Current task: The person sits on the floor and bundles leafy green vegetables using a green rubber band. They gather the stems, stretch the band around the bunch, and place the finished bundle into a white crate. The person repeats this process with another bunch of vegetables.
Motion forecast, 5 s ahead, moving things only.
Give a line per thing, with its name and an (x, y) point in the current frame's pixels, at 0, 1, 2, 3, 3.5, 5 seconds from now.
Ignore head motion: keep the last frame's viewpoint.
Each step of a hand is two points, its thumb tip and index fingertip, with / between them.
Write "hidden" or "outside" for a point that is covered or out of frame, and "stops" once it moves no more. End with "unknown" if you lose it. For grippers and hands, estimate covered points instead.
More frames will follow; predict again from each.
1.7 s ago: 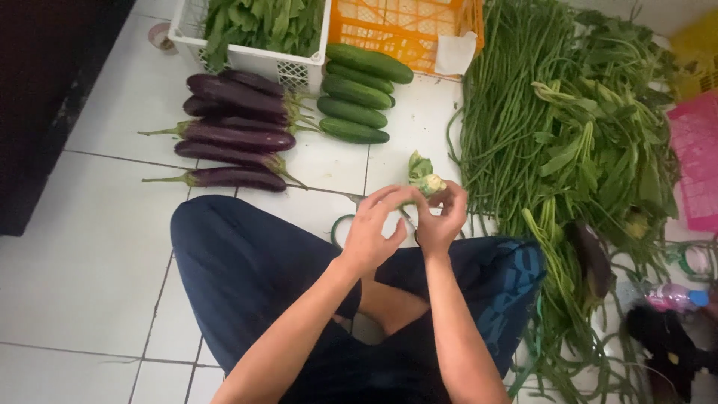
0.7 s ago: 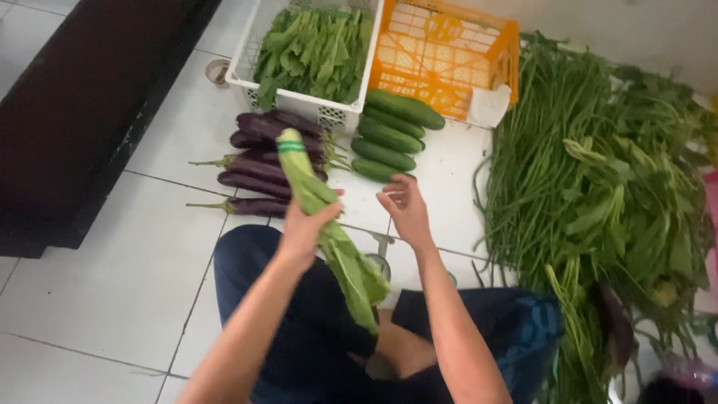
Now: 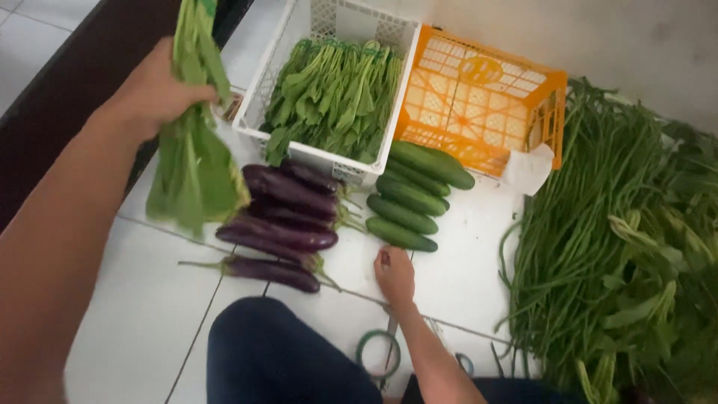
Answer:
leafy greens bundle with green band: (195, 118) (299, 84) (300, 84) (286, 86) (304, 74) (317, 92)
left hand: (209, 100)/(195, 54) (319, 74)/(297, 42) (319, 62)/(290, 38) (307, 150)/(294, 151) (306, 65)/(285, 60) (319, 355)/(313, 337)
right hand: (379, 258)/(382, 255) (376, 271)/(379, 266) (379, 268)/(382, 264) (380, 266)/(383, 262) (381, 264)/(385, 259) (405, 291)/(402, 283)

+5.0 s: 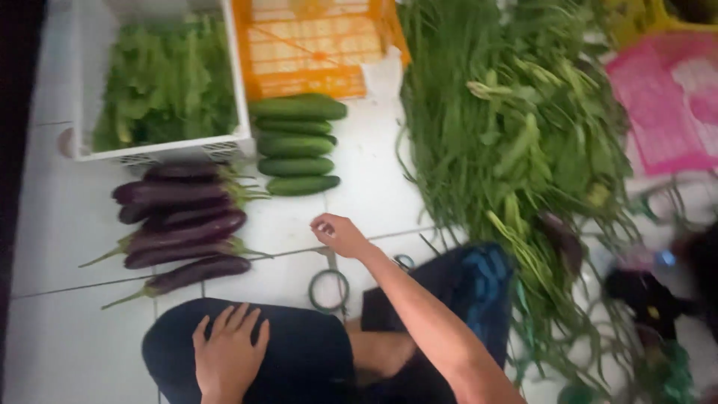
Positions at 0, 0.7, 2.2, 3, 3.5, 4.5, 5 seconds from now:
bunch of leafy greens with pale stems: hidden hidden hidden hidden (563, 91) (599, 55) (510, 154)
broad-leaved green stalk: hidden hidden (557, 76) (536, 81) (504, 113) stops
left hand: (263, 326)/(253, 314) (378, 251)/(375, 237) (370, 208)/(363, 194) (373, 210)/(361, 194) (372, 208)/(363, 194) (373, 209)/(360, 191) (428, 184)/(424, 157)
right hand: (319, 234)/(315, 229) (449, 243)/(444, 239) (544, 67)/(550, 64) (523, 63)/(535, 56) (534, 86)/(552, 81) (590, 71)/(614, 60) (511, 151)/(525, 152)

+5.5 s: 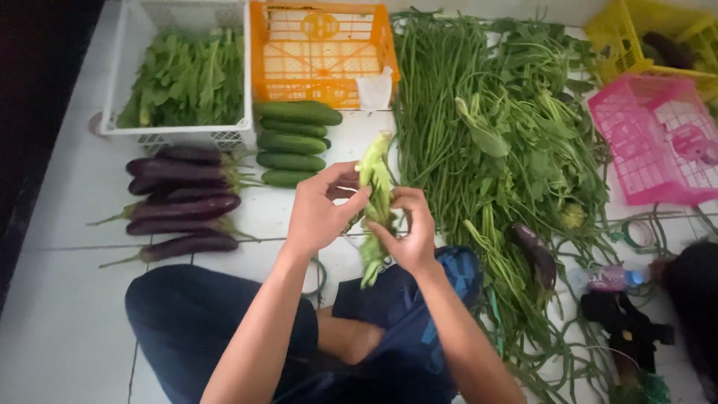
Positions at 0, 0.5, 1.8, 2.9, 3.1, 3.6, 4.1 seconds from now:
bunch of leafy greens with pale stems: (376, 208) (354, 213) (329, 254) (290, 235) (288, 228) (378, 162) (355, 195)
slender leafy green stalk: hidden hidden hidden (419, 215) (475, 215) (475, 222) (448, 215)
left hand: (371, 194)/(365, 171) (346, 220)/(344, 195) (330, 250)/(323, 222) (282, 224)/(269, 201) (282, 213)/(274, 188) (321, 161)/(318, 138) (291, 212)/(286, 197)
right hand: (372, 216)/(395, 205) (354, 211)/(364, 205) (334, 241)/(337, 232) (456, 198)/(467, 194) (494, 203)/(508, 197) (505, 218)/(516, 210) (471, 203)/(483, 199)

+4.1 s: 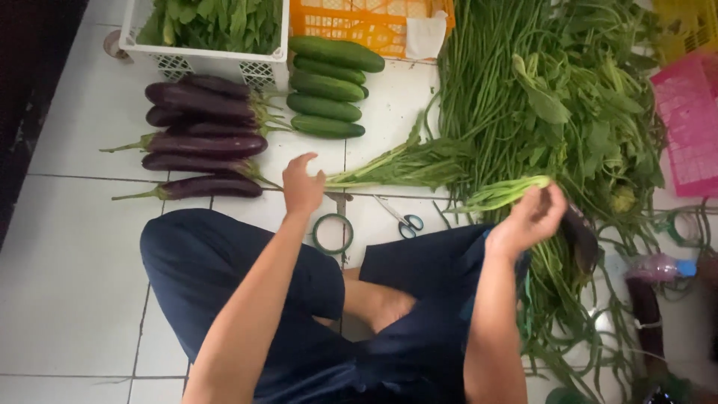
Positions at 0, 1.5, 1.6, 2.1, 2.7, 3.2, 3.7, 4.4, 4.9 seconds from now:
bunch of leafy greens with pale stems: (404, 166) (404, 166) (404, 166) (388, 163) stops
slender leafy green stalk: (501, 194) (507, 183) (503, 174) (389, 165) hidden hidden hidden hidden hidden
left hand: (323, 173)/(319, 156) (306, 189)/(307, 168) (310, 188)/(312, 162) (302, 183)/(312, 172) (303, 184)/(309, 177) (308, 185)/(315, 179) (308, 187)/(315, 172) (308, 186)/(319, 174) (310, 185)/(319, 176)
right hand: (532, 184)/(547, 180) (518, 147)/(537, 146) (484, 130)/(501, 125) (346, 163)/(341, 156) (334, 175)/(331, 173) (336, 179)/(329, 173) (335, 179)/(333, 173) (327, 180)/(329, 173) (338, 186)/(337, 180)

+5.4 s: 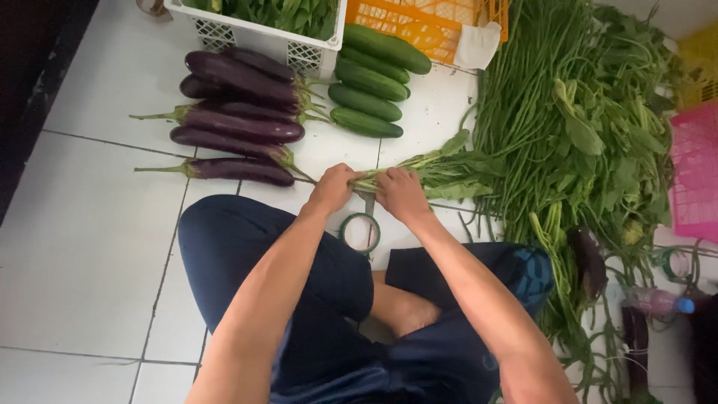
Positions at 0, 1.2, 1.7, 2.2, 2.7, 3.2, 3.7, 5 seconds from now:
left hand: (350, 184)/(362, 177) (351, 185)/(362, 175) (352, 187)/(362, 173) (349, 187)/(353, 172) (342, 184)/(351, 172) (338, 177)/(343, 171) (342, 175)/(348, 168) (341, 171)/(349, 166)
right hand: (380, 194)/(381, 185) (412, 199)/(419, 204) (427, 174)/(423, 159) (367, 188)/(368, 173) (368, 185)/(366, 173) (368, 185)/(367, 170) (367, 185)/(365, 168) (415, 190)/(402, 163)

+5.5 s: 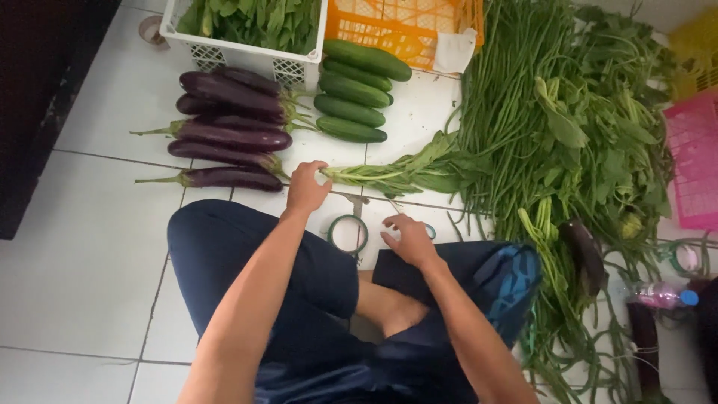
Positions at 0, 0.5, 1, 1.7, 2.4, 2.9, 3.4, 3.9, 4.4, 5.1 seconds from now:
roll of green tape: (348, 233) (350, 237) (363, 219) (374, 206) (370, 216) (365, 235) (372, 231) (380, 230) stops
left hand: (330, 184)/(327, 167) (338, 224)/(343, 216) (346, 212)/(344, 202) (378, 225)/(360, 190) (374, 214)/(362, 194) (364, 216)/(366, 212) (383, 240)/(375, 207) (388, 251)/(384, 208) (387, 247)/(386, 205) (379, 247)/(378, 205)
right hand: (384, 232)/(386, 218) (368, 234)/(370, 216) (369, 234)/(380, 206) (382, 219)/(387, 201) (384, 211)/(385, 206) (371, 219)/(376, 217) (378, 214)/(384, 213) (380, 212)/(387, 214) (384, 211)/(389, 210) (388, 219)/(384, 213)

